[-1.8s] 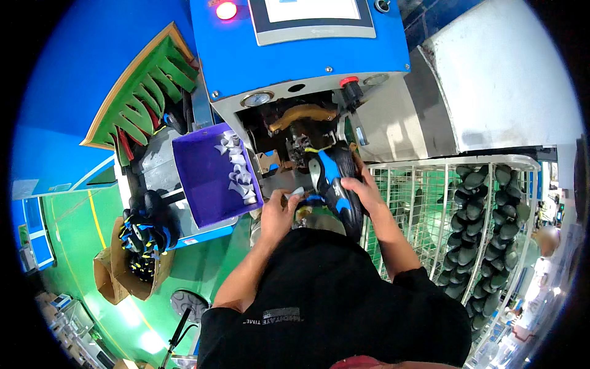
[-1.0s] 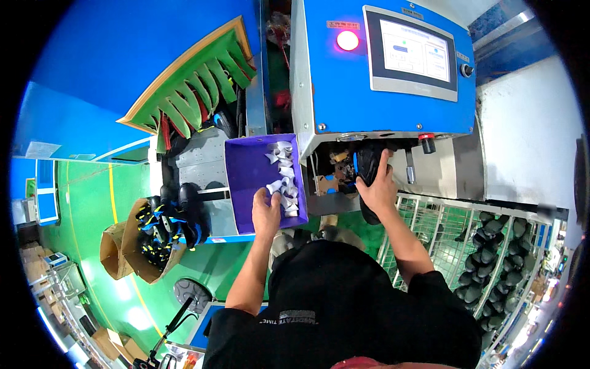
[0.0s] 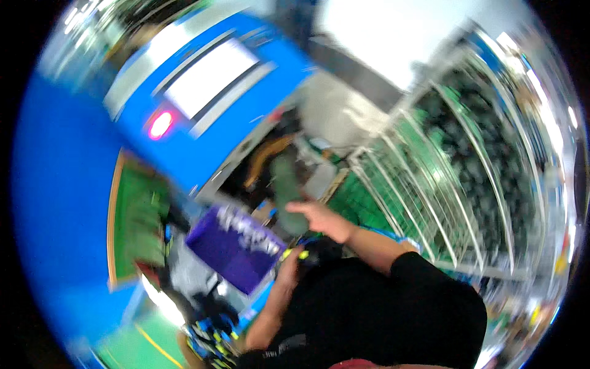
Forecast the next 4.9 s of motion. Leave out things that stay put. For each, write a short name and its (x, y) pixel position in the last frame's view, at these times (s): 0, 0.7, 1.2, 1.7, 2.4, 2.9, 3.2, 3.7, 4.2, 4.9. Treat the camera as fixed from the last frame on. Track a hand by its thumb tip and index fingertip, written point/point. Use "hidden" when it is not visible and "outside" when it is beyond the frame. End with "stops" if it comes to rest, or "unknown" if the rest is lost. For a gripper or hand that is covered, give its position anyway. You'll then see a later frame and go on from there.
black and blue shoe: (319, 254) (355, 227) (359, 227) (246, 283) (228, 300) stops
black and blue shoe: hidden hidden hidden hidden hidden (172, 283) (173, 265) (263, 231) (347, 208) (326, 200)
dark green shoe last: (288, 192) (483, 234) (491, 224) hidden hidden hidden hidden hidden hidden hidden
dark green shoe last: hidden hidden hidden hidden hidden hidden hidden (227, 231) (303, 216) (296, 203)
left hand: (301, 245)/(307, 245) (351, 202)/(338, 207) (364, 205)/(347, 209) (227, 315)/(226, 300) (205, 299)/(212, 307) (168, 271)/(170, 280) (172, 266)/(179, 268) (315, 275)/(269, 262) (331, 236)/(332, 242) (297, 222)/(290, 220)
right hand: (291, 207)/(285, 195) (467, 238)/(483, 244) (496, 226)/(499, 220) (409, 185)/(408, 176) (225, 177)/(214, 152) (238, 190)/(236, 156) (227, 185)/(217, 156) (268, 231)/(242, 194) (324, 190)/(316, 216) (324, 195)/(308, 163)

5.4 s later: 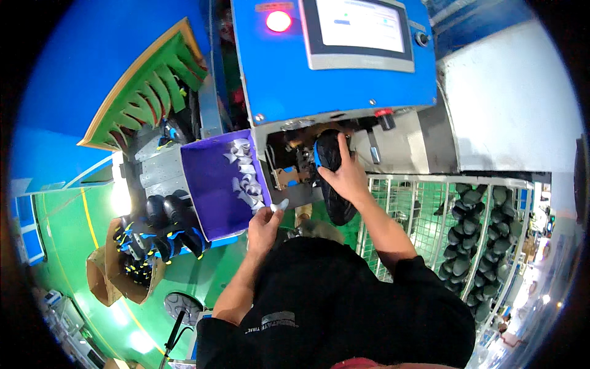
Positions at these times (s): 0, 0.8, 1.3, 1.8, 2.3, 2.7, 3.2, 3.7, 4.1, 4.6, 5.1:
black and blue shoe: (183, 224) (183, 224) (183, 224) (183, 224) (183, 224) (183, 224) (183, 224) (176, 219) (188, 274) (249, 363) outside
black and blue shoe: (334, 175) (342, 207) (297, 237) (346, 241) (344, 239) (293, 233) (188, 221) (195, 207) (211, 257) (248, 342) (249, 358)
dark green shoe last: (327, 179) (334, 162) (316, 172) (415, 301) (425, 333) hidden hidden hidden hidden hidden hidden
left hand: (280, 211)/(276, 214) (308, 200)/(318, 214) (286, 222)/(293, 220) (349, 228)/(338, 223) (344, 227)/(337, 226) (263, 241)/(258, 233) (211, 258)/(201, 252) (208, 246)/(201, 242) (220, 287)/(209, 284) (265, 349)/(261, 353) (263, 360)/(262, 365)
right hand: (323, 171)/(344, 134) (334, 229)/(349, 204) (313, 199)/(316, 175) (402, 305)/(408, 311) (423, 335)/(424, 338) (417, 316)/(419, 318) (380, 199)/(379, 191) (335, 210)/(334, 202) (345, 197)/(344, 188) (299, 197)/(292, 187) (309, 232)/(301, 220)

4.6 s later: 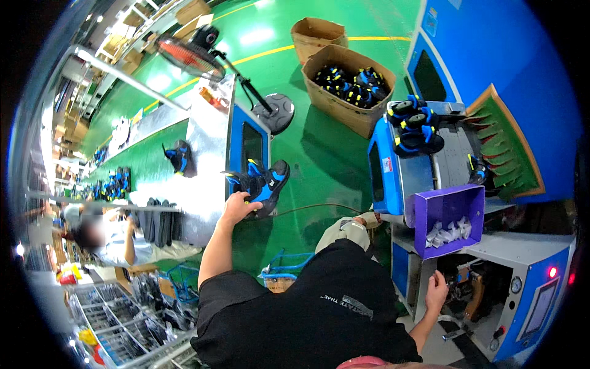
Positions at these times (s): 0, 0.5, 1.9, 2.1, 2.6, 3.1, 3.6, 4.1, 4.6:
black and blue shoe: (253, 183) (215, 170) hidden hidden hidden hidden hidden hidden hidden
black and blue shoe: (272, 188) (240, 177) hidden hidden hidden hidden hidden hidden hidden
black and blue shoe: (478, 171) (478, 171) (478, 171) (478, 171) (476, 177) (477, 164) (483, 262) (445, 334) (423, 330)
dark green shoe last: hidden hidden hidden hidden hidden hidden hidden (461, 314) (434, 309)
small white plastic insert: hidden hidden hidden hidden hidden hidden hidden (475, 313) (439, 298)
left hand: (260, 206)/(249, 196) (235, 193)/(224, 188) (360, 188)/(360, 186) (402, 177)/(401, 177) (475, 190)/(466, 177) (468, 163)/(467, 160) (458, 270)/(461, 247) (469, 272)/(457, 278) (440, 298)/(439, 290)
right hand: (433, 278)/(437, 272) (401, 284)/(409, 277) (399, 297)/(402, 296) (475, 306)/(484, 304) (509, 294)/(519, 297) (512, 287)/(521, 291) (476, 276)/(494, 272) (446, 343)/(454, 322) (427, 334)/(430, 331)

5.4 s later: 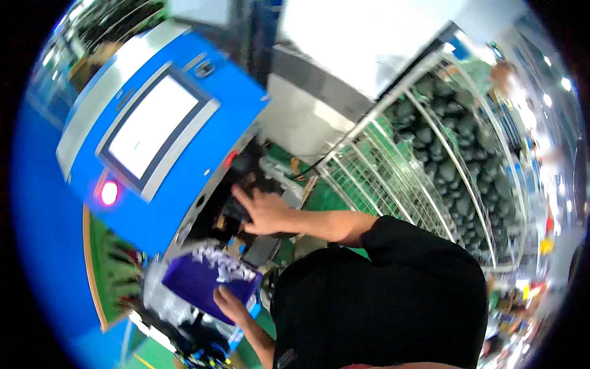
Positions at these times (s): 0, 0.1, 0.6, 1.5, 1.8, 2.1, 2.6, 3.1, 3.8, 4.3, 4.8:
black and blue shoe: (242, 205) (244, 203) (296, 251) (297, 246) (316, 240) (304, 261) (213, 324) (205, 321) stops
black and blue shoe: hidden hidden hidden hidden hidden hidden (141, 300) (141, 300) (136, 298) (181, 293) (309, 270)
dark green shoe last: (270, 214) (267, 214) (257, 213) (430, 179) (443, 165) hidden hidden hidden hidden hidden hidden
dark green shoe last: hidden hidden hidden hidden hidden hidden hidden hidden hidden (165, 292) (277, 278)
small white plastic insert: hidden hidden hidden hidden hidden hidden hidden hidden hidden (156, 280) (261, 277)
left hand: (224, 282)/(223, 282) (219, 281)/(226, 282) (257, 242)/(282, 240) (263, 240)/(275, 237) (295, 229)/(296, 235) (270, 276)/(268, 275) (227, 332)/(228, 336) (175, 293)/(168, 294) (147, 290)/(150, 294) (239, 305)/(221, 291) (296, 282)/(292, 279)
right hand: (250, 224)/(239, 186) (251, 223)/(240, 184) (304, 271)/(289, 242) (426, 201)/(419, 194) (451, 169)/(445, 161) (438, 181)/(433, 177) (294, 176)/(283, 169) (199, 210)/(183, 175) (210, 215)/(195, 179) (223, 297)/(197, 246) (298, 245)/(292, 258)

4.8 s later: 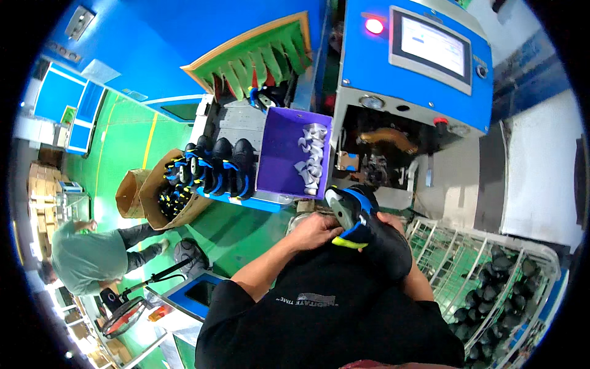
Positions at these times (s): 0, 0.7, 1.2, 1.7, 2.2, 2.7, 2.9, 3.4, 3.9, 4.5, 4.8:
black and blue shoe: (373, 232) (400, 214) (391, 162) (399, 198) (411, 216) (409, 187) (399, 179) (391, 167) (396, 192) (347, 237) (347, 230)
dark green shoe last: (343, 209) hidden hidden hidden (399, 199) (393, 168) (393, 167) (395, 164) (397, 162) (384, 183) (405, 218)
small white plastic insert: (332, 196) (364, 191) (323, 187) hidden hidden hidden hidden hidden hidden hidden hidden
left hand: (342, 230)/(341, 226) (368, 195)/(360, 192) (321, 190)/(314, 197) (323, 171)/(319, 169) (384, 246)/(382, 236) (373, 214)/(368, 208) (376, 201)/(368, 203) (380, 189)/(379, 196) (367, 200)/(365, 210) (342, 215)/(343, 223) (332, 194)/(334, 201)
right hand: (381, 214)/(362, 217) (395, 221)/(408, 192) (381, 180)/(398, 146) (385, 192)/(408, 175) (412, 219)/(395, 210) (408, 188)/(429, 164) (394, 176)/(420, 147) (385, 168)/(406, 138) (382, 210)/(413, 198) (381, 207)/(386, 191) (405, 244)/(412, 225)

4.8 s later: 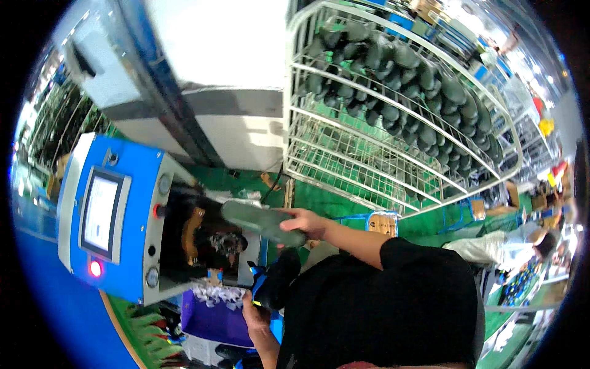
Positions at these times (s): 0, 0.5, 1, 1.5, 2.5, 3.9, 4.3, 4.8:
black and blue shoe: (236, 354) (236, 354) (236, 354) (236, 354) outside hidden hidden hidden
black and blue shoe: (277, 279) (294, 245) (273, 315) (237, 357) (325, 361) hidden hidden hidden
black and blue shoe: (176, 326) (176, 326) (176, 326) (176, 326) (176, 326) (189, 341) (208, 352) (229, 257)
dark green shoe last: (261, 222) (361, 105) hidden hidden hidden hidden hidden hidden
dark green shoe last: (178, 328) (178, 328) (178, 328) (178, 328) (178, 328) (187, 346) outside (212, 278)
left hand: (247, 290)/(256, 284) (267, 252)/(271, 252) (259, 347)/(259, 339) (266, 357)/(264, 360) (346, 355)/(351, 360) (192, 339)/(190, 339) (229, 367)/(224, 357) (213, 320)/(208, 331)
right hand: (283, 226)/(269, 213) (364, 106)/(356, 101) (356, 98)/(351, 100) (261, 225)/(258, 226) (259, 260)/(249, 254) (162, 272)/(139, 256) (205, 312)/(190, 320) (238, 265)/(221, 250)

